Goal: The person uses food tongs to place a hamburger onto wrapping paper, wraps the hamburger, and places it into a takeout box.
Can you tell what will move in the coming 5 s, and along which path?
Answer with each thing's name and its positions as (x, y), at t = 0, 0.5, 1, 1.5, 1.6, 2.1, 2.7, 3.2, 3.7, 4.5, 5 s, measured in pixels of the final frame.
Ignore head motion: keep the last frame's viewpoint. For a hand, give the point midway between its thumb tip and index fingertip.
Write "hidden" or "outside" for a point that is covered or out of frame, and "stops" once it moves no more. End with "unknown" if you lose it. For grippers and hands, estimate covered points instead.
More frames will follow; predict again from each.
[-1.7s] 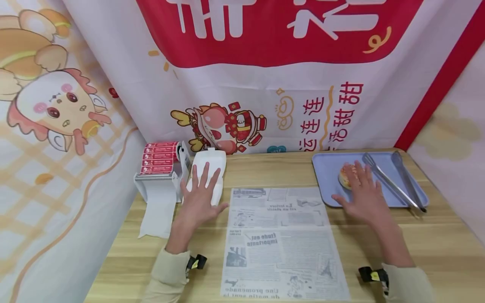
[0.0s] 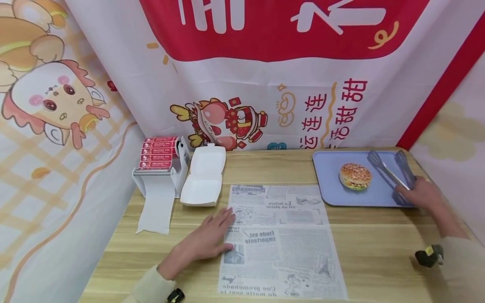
metal food tongs: (398, 176) (404, 175) (385, 188) (381, 188) (381, 188) (375, 190) (368, 192) (369, 193) (369, 191) (357, 196) (335, 207)
sesame bun hamburger: (355, 177) (355, 177) (355, 177) (355, 177) (355, 177) (355, 177) (355, 177) (356, 177) (356, 175) (339, 176) (315, 186)
left hand: (231, 229) (247, 221) (288, 204) (311, 191) (314, 191) (318, 192) (317, 192) (315, 189) (294, 191) (241, 220) (237, 227)
right hand: (402, 186) (407, 189) (391, 199) (387, 198) (386, 199) (380, 204) (373, 208) (373, 206) (375, 206) (362, 206) (342, 217)

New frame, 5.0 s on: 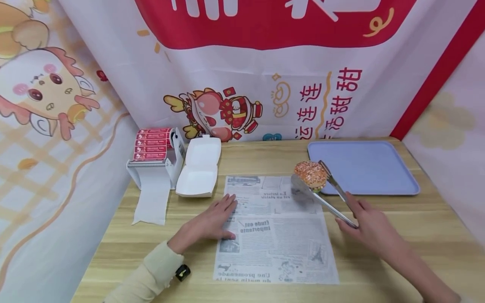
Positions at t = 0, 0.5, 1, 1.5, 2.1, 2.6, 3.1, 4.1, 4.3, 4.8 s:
metal food tongs: (330, 195) (308, 214) (292, 224) (286, 225) (298, 220) (323, 196) (341, 177) (365, 164) stops
sesame bun hamburger: (311, 176) (286, 198) (274, 205) (267, 207) stops
right hand: (336, 206) (315, 224) (300, 233) (294, 234) (308, 230) (329, 207) (343, 193) (366, 176) (368, 173) (289, 168)

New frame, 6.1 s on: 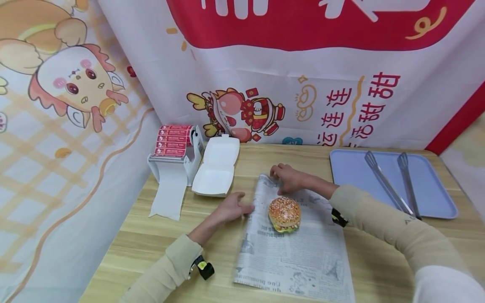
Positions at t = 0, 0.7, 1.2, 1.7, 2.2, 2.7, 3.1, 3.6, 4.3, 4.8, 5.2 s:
newsprint wrapping paper: (293, 236) (291, 236) (289, 234) (282, 231) (280, 232) (282, 233) (281, 233) (281, 231) (287, 230) stops
left hand: (246, 200) (246, 218) (247, 207) (243, 209) (261, 209) (263, 213) (262, 216) (261, 203) (285, 209) stops
right hand: (270, 185) (265, 183) (267, 183) (271, 184) (273, 189) (278, 186) (280, 184) (283, 182) (293, 173) (321, 239) (310, 235)

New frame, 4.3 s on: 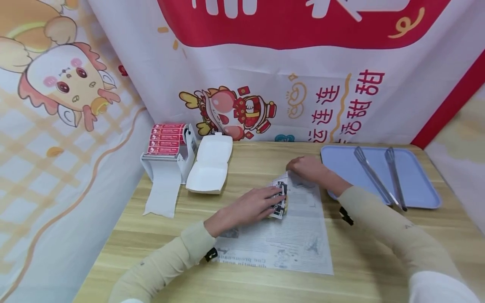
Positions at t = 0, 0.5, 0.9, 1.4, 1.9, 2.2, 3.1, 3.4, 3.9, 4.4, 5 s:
newsprint wrapping paper: (279, 224) (279, 225) (278, 224) (273, 221) (266, 211) (267, 210) (267, 210) (269, 211) (269, 217) stops
left hand: (277, 204) (278, 202) (277, 202) (274, 201) (270, 197) (264, 189) (254, 184) (253, 185) (257, 192) (255, 193) (258, 198)
right hand: (284, 169) (312, 231) (301, 228) (293, 210) (278, 191) (276, 188) (275, 185) (274, 181) (260, 201) (257, 203) (259, 200)

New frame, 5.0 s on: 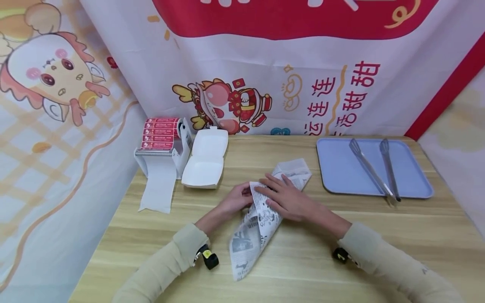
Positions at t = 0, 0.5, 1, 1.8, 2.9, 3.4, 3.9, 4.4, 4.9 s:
newsprint wrapping paper: (267, 213) (268, 216) (277, 217) (294, 215) (287, 212) stops
left hand: (255, 192) (253, 190) (265, 197) (276, 192) (265, 184) (273, 183) (264, 173) stops
right hand: (256, 194) (258, 195) (290, 187) (295, 179) (289, 177) (291, 173) stops

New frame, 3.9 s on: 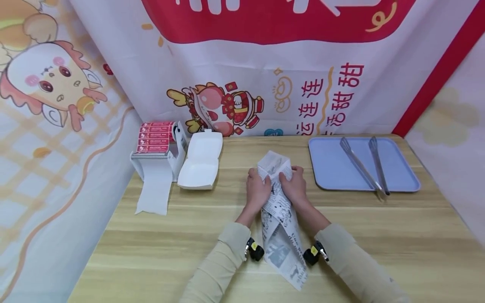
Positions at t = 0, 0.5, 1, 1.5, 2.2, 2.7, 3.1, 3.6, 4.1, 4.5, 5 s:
newsprint wrapping paper: (278, 210) (278, 209) (278, 208) (278, 206) (278, 206) (279, 206) (279, 204) (279, 203) (280, 203) (276, 204) (286, 216)

